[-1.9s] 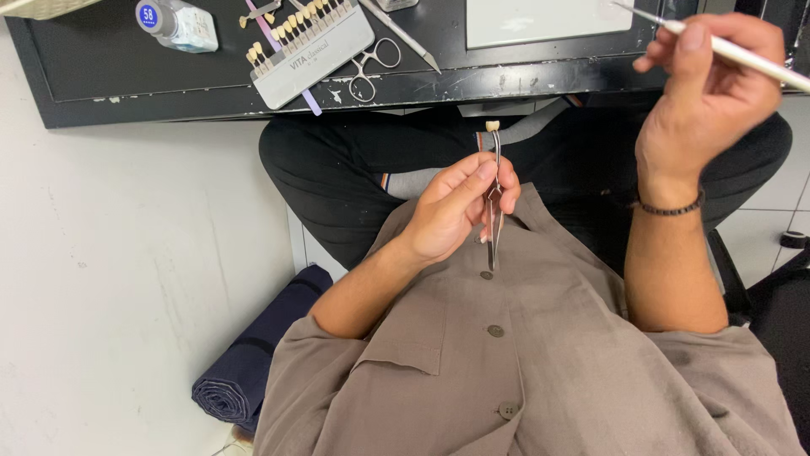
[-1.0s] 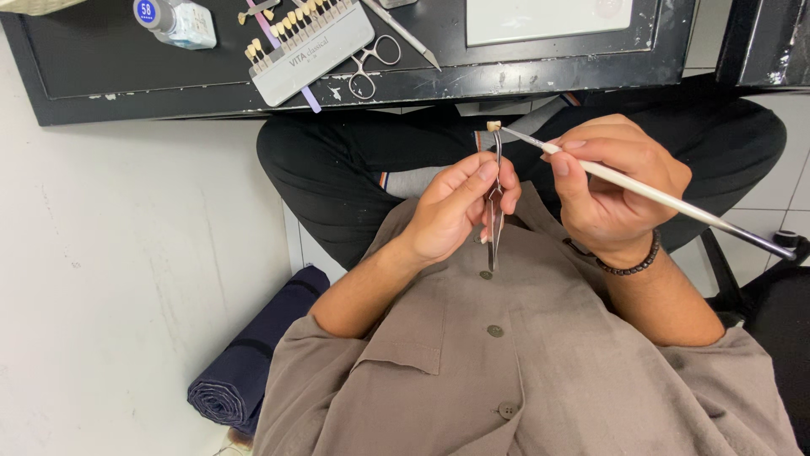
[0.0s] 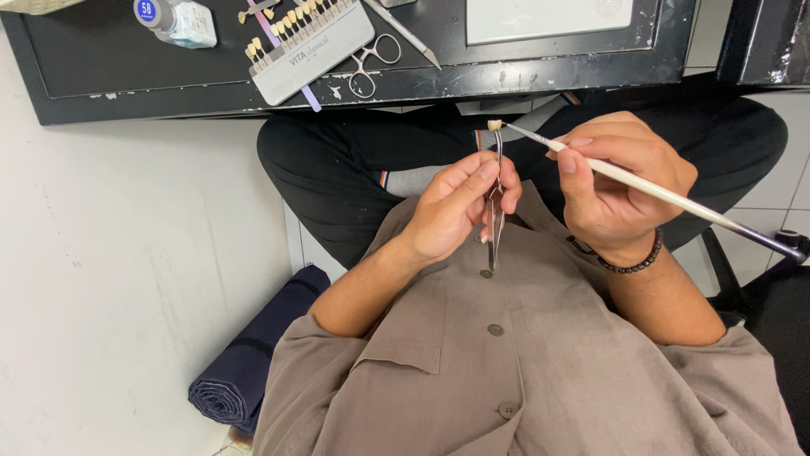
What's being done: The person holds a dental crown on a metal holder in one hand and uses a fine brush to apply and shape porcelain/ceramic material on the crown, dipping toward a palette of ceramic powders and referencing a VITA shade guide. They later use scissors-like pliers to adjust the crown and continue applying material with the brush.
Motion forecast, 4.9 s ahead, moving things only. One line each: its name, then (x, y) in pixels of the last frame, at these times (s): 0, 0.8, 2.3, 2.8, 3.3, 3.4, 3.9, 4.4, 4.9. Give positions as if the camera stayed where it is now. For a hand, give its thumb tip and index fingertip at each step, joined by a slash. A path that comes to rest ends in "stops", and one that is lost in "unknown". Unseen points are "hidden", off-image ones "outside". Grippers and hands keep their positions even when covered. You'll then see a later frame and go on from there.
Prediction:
metal tweezers with dental crown: (496, 196) (497, 196) (498, 196) (497, 196) (497, 196) (498, 196) (497, 197) (497, 197) (473, 185)
left hand: (484, 163)/(508, 184) (487, 162)/(508, 184) (488, 163)/(511, 181) (487, 163)/(509, 183) (487, 163)/(509, 183) (488, 163)/(510, 183) (488, 163)/(510, 183) (487, 164)/(509, 184) (477, 152)/(478, 183)
right hand: (563, 139)/(585, 139) (561, 146)/(580, 146) (556, 144)/(575, 145) (567, 140)/(585, 139) (564, 141)/(582, 141) (562, 146)/(580, 146) (555, 151)/(573, 151) (561, 147)/(579, 147) (575, 145)/(593, 145)

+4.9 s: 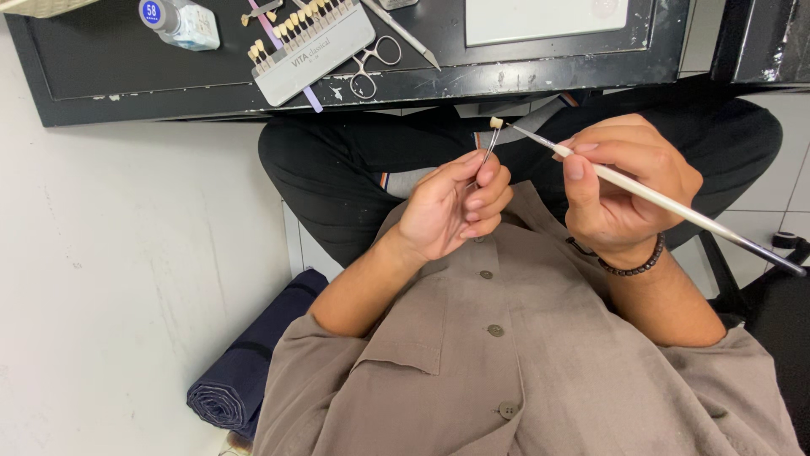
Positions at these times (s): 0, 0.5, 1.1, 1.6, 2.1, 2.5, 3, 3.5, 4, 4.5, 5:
fine white-handled brush: (657, 199) (642, 196) (645, 196) (644, 197) (645, 197) (697, 174) (722, 149) (730, 148) (710, 149) (558, 196) (576, 212)
metal tweezers with dental crown: (472, 185) (460, 191) (461, 192) (460, 193) (461, 193) (477, 176) (495, 184) (506, 193) (489, 164) (484, 128) (502, 143)
left hand: (476, 153)/(478, 183) (471, 151)/(462, 187) (471, 152)/(463, 189) (471, 153)/(464, 190) (471, 154)/(463, 190) (475, 158)/(501, 166) (500, 186)/(520, 173) (511, 202)/(530, 192) (488, 151)/(511, 133) (480, 125)/(491, 97) (489, 134)/(498, 108)
right hand: (572, 144)/(590, 144) (558, 141)/(575, 143) (557, 140)/(574, 142) (556, 144)/(573, 146) (557, 144)/(576, 143) (625, 135)/(644, 128) (682, 125)/(691, 123) (699, 127)/(710, 126) (659, 127)/(672, 126) (496, 179)/(533, 168) (519, 188)/(552, 186)

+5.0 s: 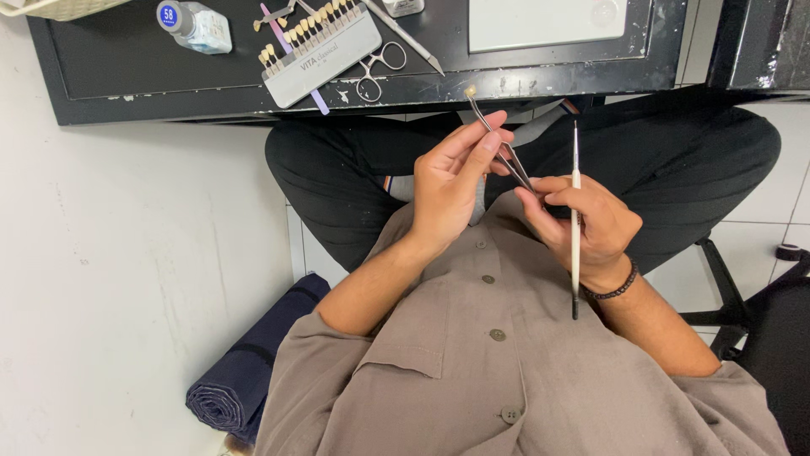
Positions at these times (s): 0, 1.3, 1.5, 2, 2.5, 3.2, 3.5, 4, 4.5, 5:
fine white-handled brush: (576, 218) (645, 181) (650, 182) (653, 182) (664, 195) (642, 197) (630, 196) (635, 195) (653, 194) (655, 205)
metal tweezers with dental crown: (504, 149) (514, 179) (515, 179) (515, 179) (510, 178) (516, 196) stops
left hand: (490, 141)/(500, 116) (507, 169)/(525, 148) (509, 168)/(525, 148) (507, 170)/(526, 149) (504, 167)/(528, 151) (510, 177)/(529, 156) (509, 177)/(527, 157) (507, 175)/(526, 156) (510, 176)/(528, 156) (513, 180)/(529, 155)
right hand: (520, 193)/(553, 192) (564, 135)/(563, 132) (565, 135)/(565, 133) (565, 134)/(565, 129) (579, 148)/(581, 142) (565, 151)/(566, 143) (556, 151)/(559, 145) (559, 146)/(559, 142) (573, 147)/(574, 139) (573, 156)/(575, 148)

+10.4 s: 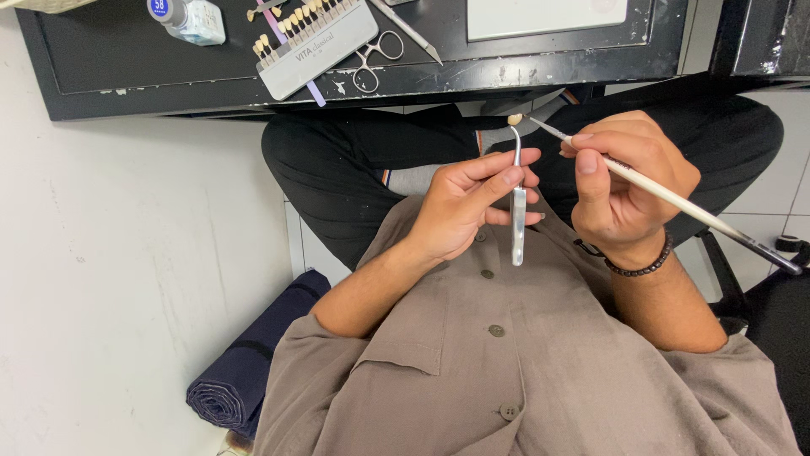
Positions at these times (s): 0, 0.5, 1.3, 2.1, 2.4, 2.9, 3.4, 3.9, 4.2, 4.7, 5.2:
fine white-handled brush: (664, 194) (662, 194) (662, 200) (693, 222) (675, 230) (677, 229) (683, 169) (673, 186) (672, 192) (679, 210) (679, 215)
metal tweezers with dental crown: (519, 193) (519, 193) (520, 195) (521, 188) (520, 187) (522, 197) (519, 210) (519, 211) (519, 211) (522, 207) (525, 208)
left hand: (513, 172)/(535, 153) (513, 174)/(535, 154) (512, 176)/(535, 157) (522, 185)/(539, 157) (521, 186)/(537, 156) (519, 184)/(536, 161) (510, 187)/(537, 173) (512, 187)/(540, 173) (512, 187)/(540, 173) (514, 190)/(538, 173) (519, 193)/(542, 172)
right hand: (581, 141)/(581, 135) (579, 141)/(580, 137) (577, 144)/(579, 144) (624, 176)/(627, 166) (600, 184)/(604, 173) (597, 172)/(604, 163) (624, 145)/(629, 140) (599, 154)/(615, 142) (594, 152)/(611, 143) (611, 171)/(628, 162) (598, 166)/(620, 164)

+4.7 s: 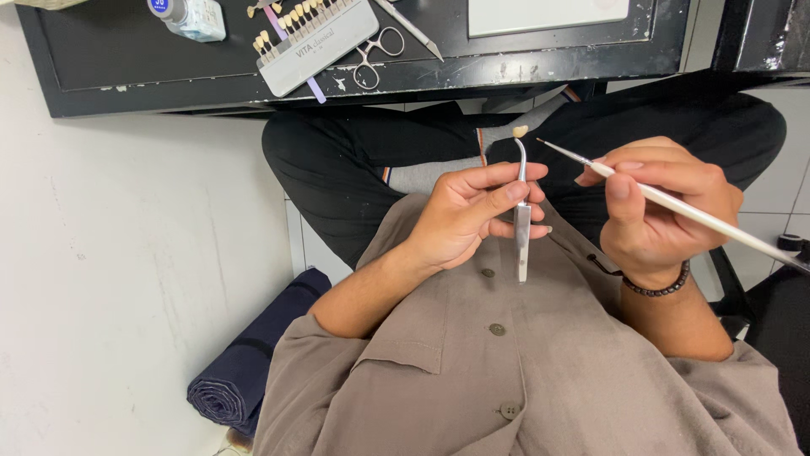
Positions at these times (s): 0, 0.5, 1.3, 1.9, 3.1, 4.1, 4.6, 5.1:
fine white-handled brush: (681, 208) (681, 212) (678, 213) (677, 212) (661, 197) (636, 200) stops
left hand: (515, 188)/(539, 170) (520, 191)/(543, 170) (522, 192)/(544, 172) (517, 188)/(543, 173) (504, 173)/(527, 169) (504, 171)/(525, 162) stops
right hand: (612, 169)/(629, 159) (600, 164)/(621, 161) (598, 162)/(617, 162) (602, 160)/(621, 159) (581, 154)/(593, 139) (552, 153)/(559, 145) stops

